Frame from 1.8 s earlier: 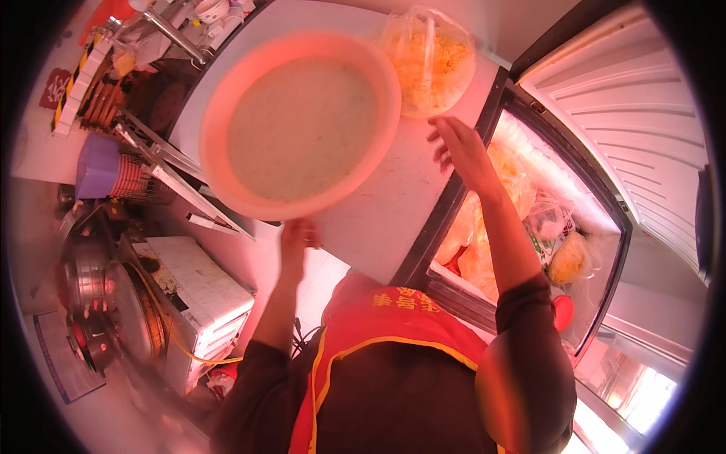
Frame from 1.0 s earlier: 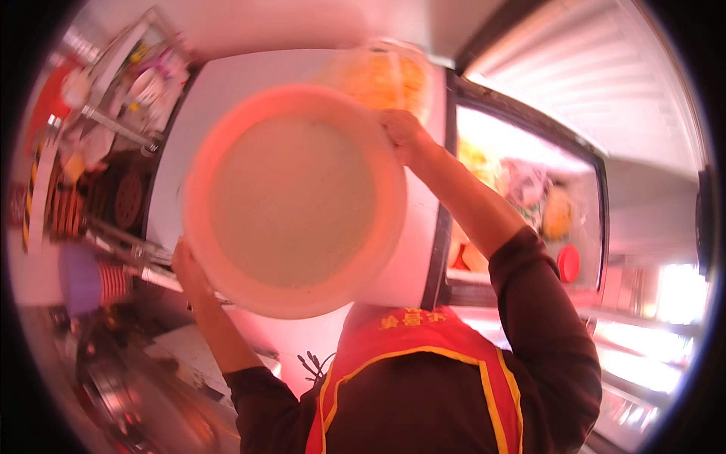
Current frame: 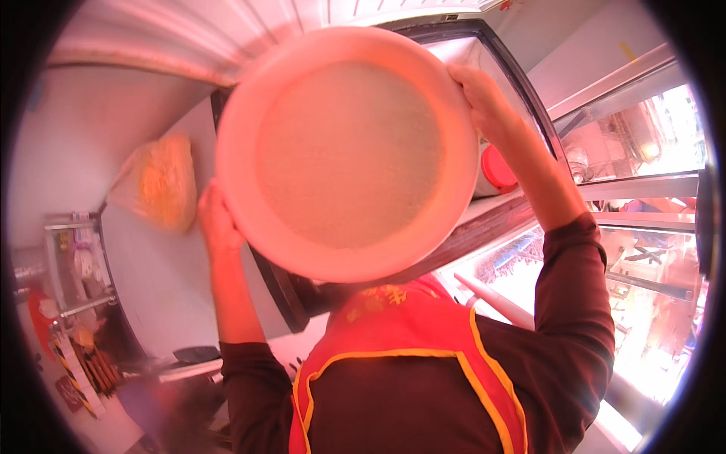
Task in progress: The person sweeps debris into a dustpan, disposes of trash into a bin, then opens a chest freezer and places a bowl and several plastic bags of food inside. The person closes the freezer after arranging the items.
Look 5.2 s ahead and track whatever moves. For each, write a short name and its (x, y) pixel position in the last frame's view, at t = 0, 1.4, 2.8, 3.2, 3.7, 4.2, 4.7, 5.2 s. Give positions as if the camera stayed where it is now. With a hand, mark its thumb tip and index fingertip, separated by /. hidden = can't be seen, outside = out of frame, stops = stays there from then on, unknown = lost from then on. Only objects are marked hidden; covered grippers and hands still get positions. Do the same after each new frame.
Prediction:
pink plastic basin: (347, 154) (416, 139) (417, 141) (418, 142) (419, 142) (423, 131) stops
left hand: (214, 182)/(227, 181) (352, 135)/(356, 143) (352, 131)/(355, 142) (352, 132)/(356, 144) (351, 144)/(349, 151) (367, 138)/(363, 127) (381, 235)/(383, 206) (367, 285)/(365, 264)
right hand: (445, 66)/(432, 72) (475, 113)/(474, 122) (478, 120)/(474, 126) (477, 125)/(471, 132) (478, 130)/(471, 138) (462, 130)/(465, 127) (355, 281)/(363, 267) (389, 334)/(392, 324)

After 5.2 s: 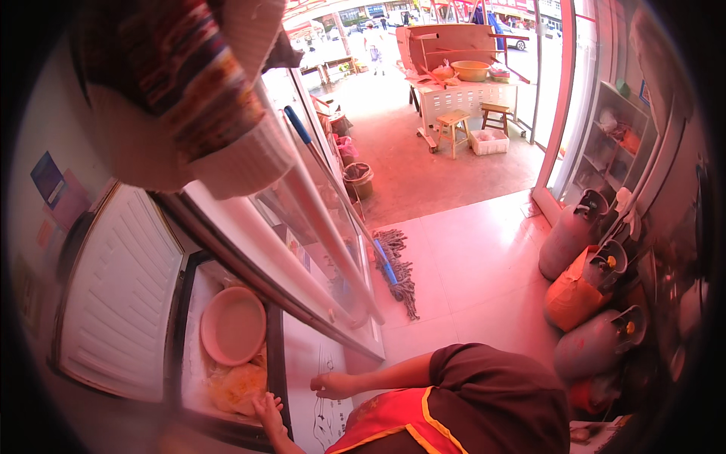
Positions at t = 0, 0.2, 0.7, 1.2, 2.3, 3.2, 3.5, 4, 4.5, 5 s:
pink plastic basin: (234, 326) (234, 326) (234, 326) (234, 326) (234, 326) (234, 326) (234, 326) (249, 333) (246, 328) (210, 351)
left hand: (266, 393)/(259, 389) (286, 381)/(277, 376) (290, 404)/(281, 402) (283, 413)/(277, 410) (323, 385)/(322, 382) (268, 420)/(269, 416) (231, 400)/(234, 398) (244, 368)/(245, 369) (243, 368)/(247, 370) (209, 399)/(214, 401)
right hand: (318, 395)/(314, 390) (337, 388)/(333, 383) (340, 400)/(334, 398) (331, 415)/(328, 411) (327, 392)/(324, 386) (271, 380)/(267, 373) (245, 304)/(246, 302) (264, 288)/(267, 290) (247, 283)/(250, 285) (202, 284)/(204, 293)

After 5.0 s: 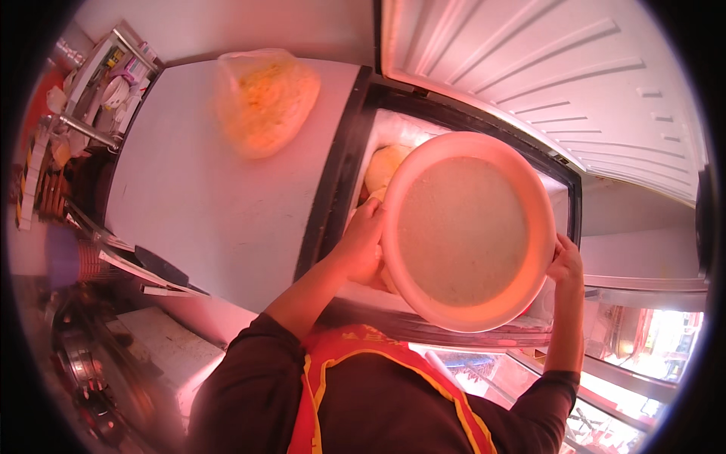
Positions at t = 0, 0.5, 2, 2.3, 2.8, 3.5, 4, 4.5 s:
pink plastic basin: (468, 232) (281, 260) (173, 234) stops
left hand: (391, 210)/(387, 211) (182, 259)/(193, 262) (294, 256)/(290, 234) (316, 246)/(311, 223) (307, 251)/(300, 227) (307, 250)/(300, 228) unknown
right hand: (556, 235)/(545, 229) (429, 198)/(413, 201) (430, 272)/(438, 262) (391, 294)/(389, 295) (430, 245)/(428, 242) (451, 225)/(450, 229) (457, 224)/(454, 228) (479, 198)/(491, 197)

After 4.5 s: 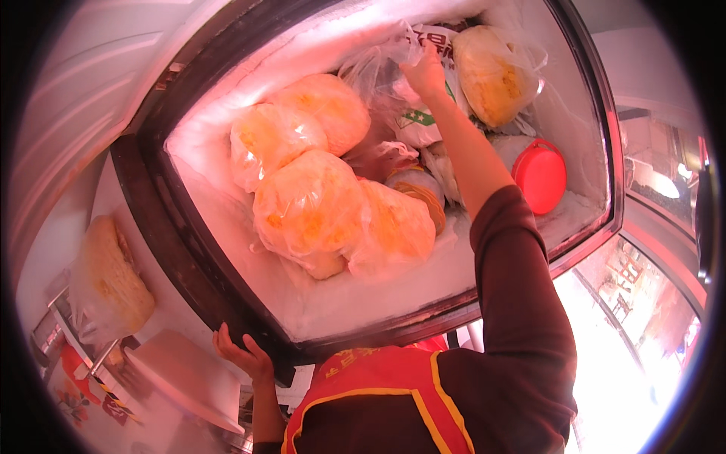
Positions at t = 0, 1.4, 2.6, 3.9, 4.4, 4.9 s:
clear bag with white food: (391, 77) (418, 94) (412, 99) (385, 82) stops
left hand: (244, 337)/(224, 328) (245, 336)/(226, 325) (245, 336)/(227, 327) (249, 328)/(229, 319) (254, 326)/(233, 317) (253, 324)/(232, 315)
right hand: (396, 65)/(416, 48) (488, 103)/(483, 85) (478, 93)/(472, 100) (321, 255)/(322, 220) (312, 239)/(316, 227) (300, 226)/(299, 212)

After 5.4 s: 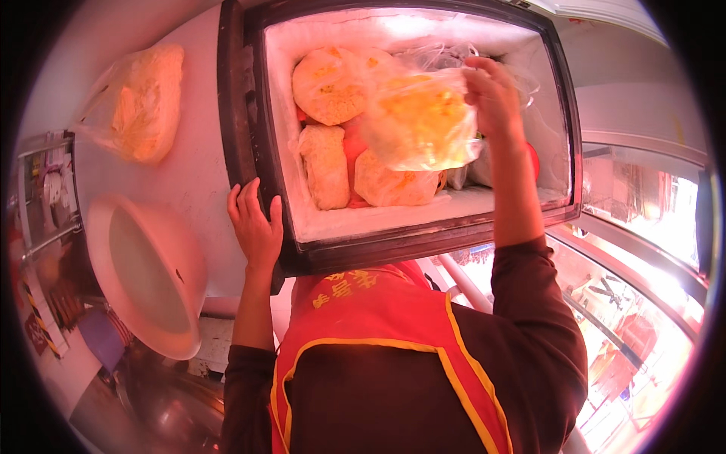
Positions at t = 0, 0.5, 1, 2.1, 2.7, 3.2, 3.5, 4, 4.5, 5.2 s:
round bag of yellow food: (420, 120) (447, 115) (436, 118) stops
clear bag of pale yellow food: (396, 183) (396, 183) (396, 183) (393, 169) (391, 168) (404, 155) (484, 63) (488, 76) (478, 71) (478, 71)
left hand: (275, 198)/(256, 180) (275, 202)/(255, 183) (275, 203)/(256, 185) (275, 200)/(258, 182) (277, 198)/(258, 180) (277, 201)/(258, 182) (279, 201)/(259, 181) (281, 206)/(258, 185) (286, 205)/(262, 184) (290, 201)/(265, 180)
right hand: (464, 72)/(461, 64) (471, 114)/(467, 110) (455, 113)/(452, 109) (413, 162)/(411, 166) (406, 135)/(414, 145) (444, 127)/(441, 135) (541, 48)/(536, 50) (510, 49)/(511, 52) (310, 150)/(309, 135) (313, 143)/(323, 150)

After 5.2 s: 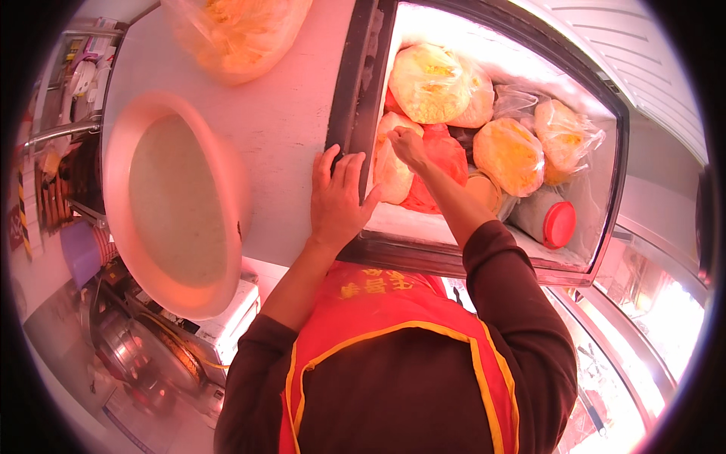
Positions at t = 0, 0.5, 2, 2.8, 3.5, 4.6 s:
oblong bag of yellow food: (392, 160) (394, 161) (545, 200) (537, 206) stops
red plastic bag: (440, 165) (440, 165) (415, 168) (429, 175) (426, 165) (450, 190)
left hand: (377, 187)/(361, 155) (374, 188)/(359, 160) (396, 176)/(375, 160) (432, 194)/(426, 196) (410, 110)/(405, 111) (488, 221)/(488, 213)
right hand: (391, 132)/(397, 143) (393, 131)/(402, 142) (602, 215)/(601, 231) (602, 234)/(597, 247) (603, 226)/(599, 237) (604, 228)/(600, 237)

